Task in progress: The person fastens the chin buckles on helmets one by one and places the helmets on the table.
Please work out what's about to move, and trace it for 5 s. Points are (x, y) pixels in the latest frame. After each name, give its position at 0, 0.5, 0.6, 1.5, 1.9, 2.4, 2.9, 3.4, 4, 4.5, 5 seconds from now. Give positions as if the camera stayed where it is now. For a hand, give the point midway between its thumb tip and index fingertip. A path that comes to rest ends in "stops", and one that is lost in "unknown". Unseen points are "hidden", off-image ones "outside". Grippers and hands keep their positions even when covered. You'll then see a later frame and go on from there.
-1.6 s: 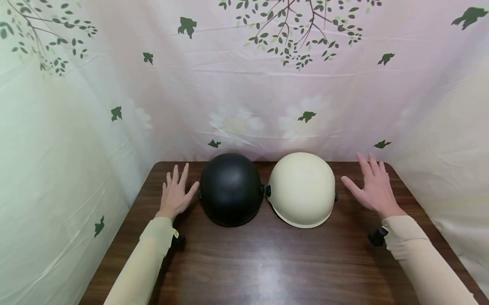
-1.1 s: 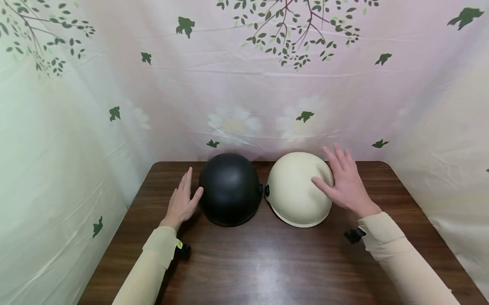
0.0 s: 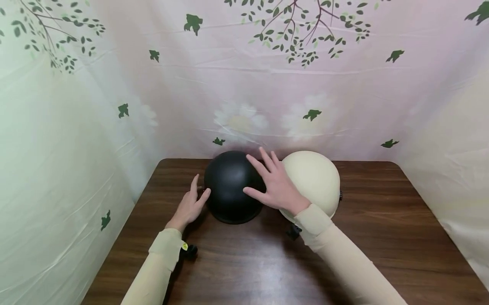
black helmet: (235, 187) (235, 187) (235, 187) (234, 187) (234, 185) (233, 181) (235, 177) (236, 175) (233, 175) (233, 175) (236, 179)
left hand: (206, 182) (209, 184) (210, 184) (214, 186) (213, 181) (210, 175) (212, 167) (216, 161) (209, 163) (204, 171) (203, 173)
right hand: (250, 174) (236, 179) (236, 180) (236, 183) (243, 180) (252, 175) (252, 172) (254, 168) (257, 166) (259, 167) (255, 175)

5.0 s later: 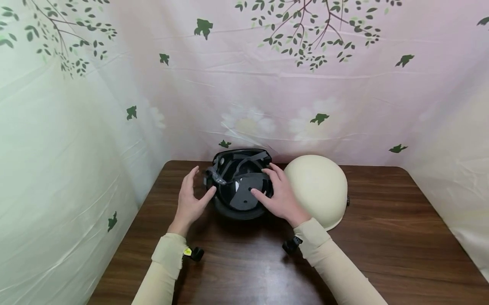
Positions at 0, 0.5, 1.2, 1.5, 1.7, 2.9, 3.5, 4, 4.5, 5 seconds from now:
right hand: (261, 180) (263, 180) (265, 176) (262, 173) (253, 170) (222, 168) (229, 170) (238, 174) (242, 174) (242, 175)

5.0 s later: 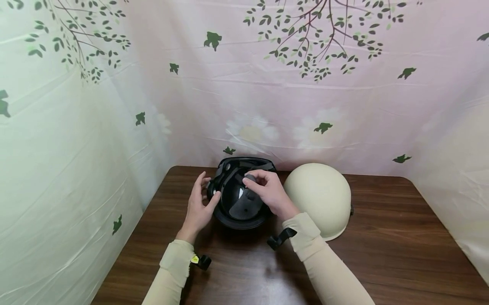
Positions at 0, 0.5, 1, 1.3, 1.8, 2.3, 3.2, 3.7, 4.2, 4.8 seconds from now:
left hand: (214, 183) (214, 183) (215, 183) (216, 183) (215, 184) (215, 181) (211, 171) (212, 163) (222, 165) (226, 169)
right hand: (247, 181) (249, 177) (253, 173) (253, 172) (249, 179) (252, 180) (255, 181) stops

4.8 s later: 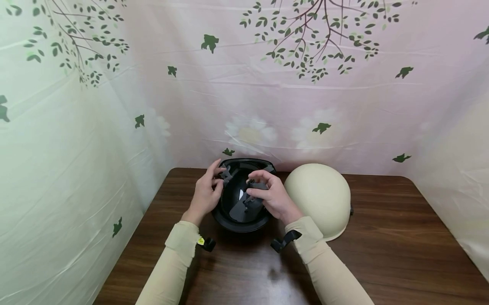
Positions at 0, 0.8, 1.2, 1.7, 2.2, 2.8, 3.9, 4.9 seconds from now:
left hand: (224, 170) (223, 177) (223, 179) (221, 182) (220, 179) (223, 179) (235, 183) (240, 184)

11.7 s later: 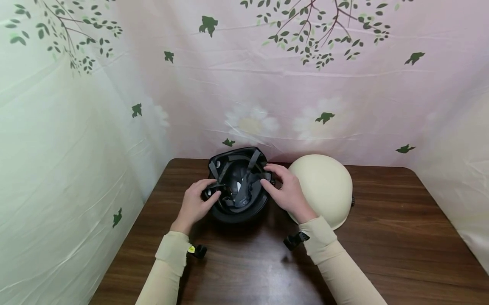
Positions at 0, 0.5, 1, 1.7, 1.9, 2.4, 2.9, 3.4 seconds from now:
black helmet: (238, 186) (240, 184) (245, 184) (249, 184) stops
left hand: (220, 188) (225, 192) (230, 194) (235, 195) (234, 195) (233, 172) (255, 171) (254, 174)

